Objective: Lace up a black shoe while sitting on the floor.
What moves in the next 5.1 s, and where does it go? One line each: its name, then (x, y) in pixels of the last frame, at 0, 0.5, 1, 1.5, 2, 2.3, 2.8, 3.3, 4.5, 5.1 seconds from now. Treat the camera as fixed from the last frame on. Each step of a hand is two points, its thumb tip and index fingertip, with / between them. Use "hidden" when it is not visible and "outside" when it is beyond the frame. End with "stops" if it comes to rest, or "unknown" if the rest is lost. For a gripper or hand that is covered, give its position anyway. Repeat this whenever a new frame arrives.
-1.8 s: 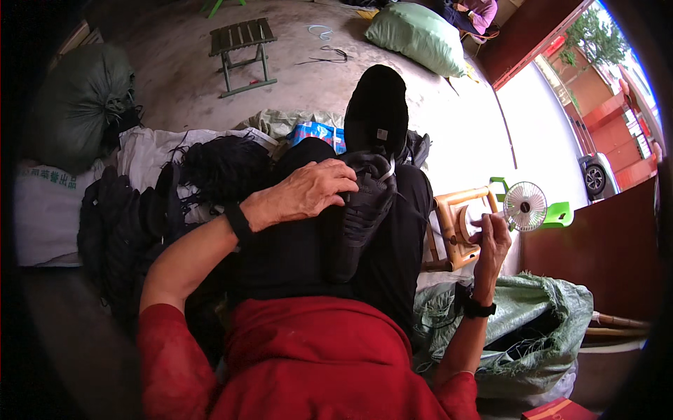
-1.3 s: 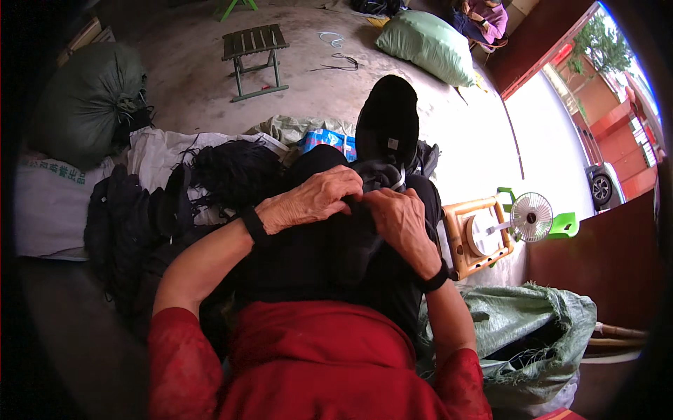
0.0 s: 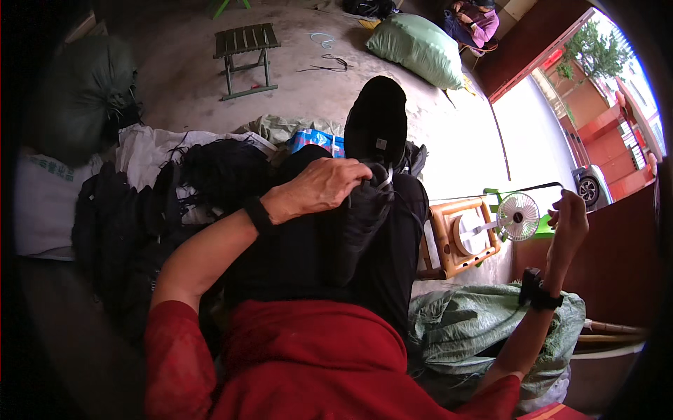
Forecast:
black shoelace: (452, 197) (430, 218) (384, 209) (372, 208) (363, 213) (363, 214) (365, 211) (365, 210) (369, 202) (416, 203)
left hand: (356, 190)/(363, 178) (391, 197)/(386, 188) (314, 126)/(323, 115) (212, 86)/(221, 77) (175, 129)/(181, 124) (200, 174)/(198, 166) (337, 204)/(335, 201) (341, 197)/(337, 195) (345, 206)/(353, 196) (343, 212)/(353, 197)
right hand: (564, 199)/(558, 198) (558, 242)/(561, 219) (522, 232)/(528, 214) (514, 221)/(510, 216) (450, 206)/(451, 195) (402, 219)/(398, 216) (394, 216)/(398, 215) (387, 216)/(391, 219) (379, 220)/(387, 213) (515, 197)/(507, 198)

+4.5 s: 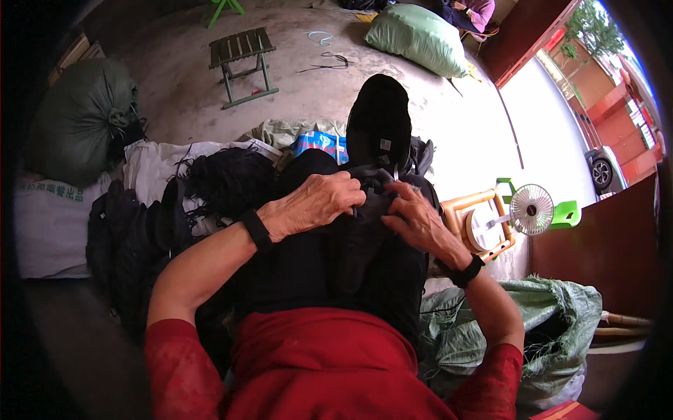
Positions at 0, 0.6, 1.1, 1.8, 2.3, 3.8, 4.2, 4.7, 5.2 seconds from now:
black shoelace: (373, 207) (426, 201) (356, 206) (440, 192) (471, 169) (354, 230) (353, 225) (353, 217) (376, 212)
left hand: (348, 213)/(355, 203) (347, 219)/(356, 203) (340, 212)/(345, 202) (338, 205)/(349, 196) (345, 217)/(353, 199) (331, 235)/(328, 228) (320, 239)/(315, 229) (311, 205)/(315, 186) (346, 160)/(357, 168)
right hand: (385, 224)/(393, 216) (527, 189)/(519, 191) (372, 205)/(362, 197) (568, 174)/(566, 172) (587, 124)/(566, 98) (366, 254)/(378, 253) (367, 265)/(375, 259) (391, 274)/(390, 255) (385, 273)/(372, 269)

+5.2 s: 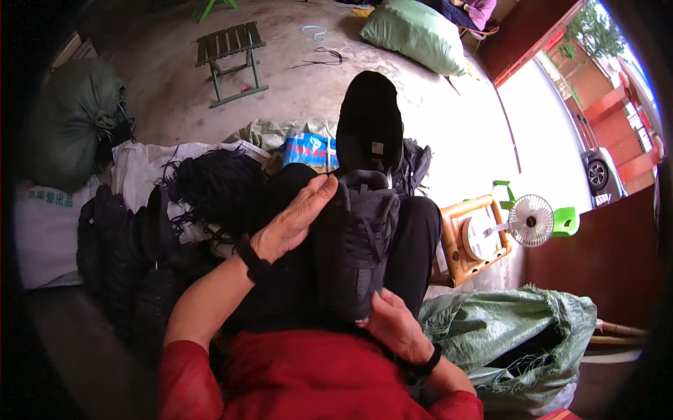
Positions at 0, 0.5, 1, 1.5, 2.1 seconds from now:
black lace-up shoe upper: (361, 245) (360, 228) (359, 230) (359, 232) (354, 232)
black shoe upper with white label: (369, 124) (362, 125) (395, 131) (380, 124) (354, 118)
left hand: (335, 175)/(348, 179) (365, 222)/(339, 180) (360, 197)/(363, 177) (365, 203)/(355, 176) (360, 177)/(357, 172)
right hand: (376, 295)/(363, 291) (391, 87)/(379, 99) (452, 105)/(436, 107) (387, 174)/(388, 180) (364, 199)/(382, 167)

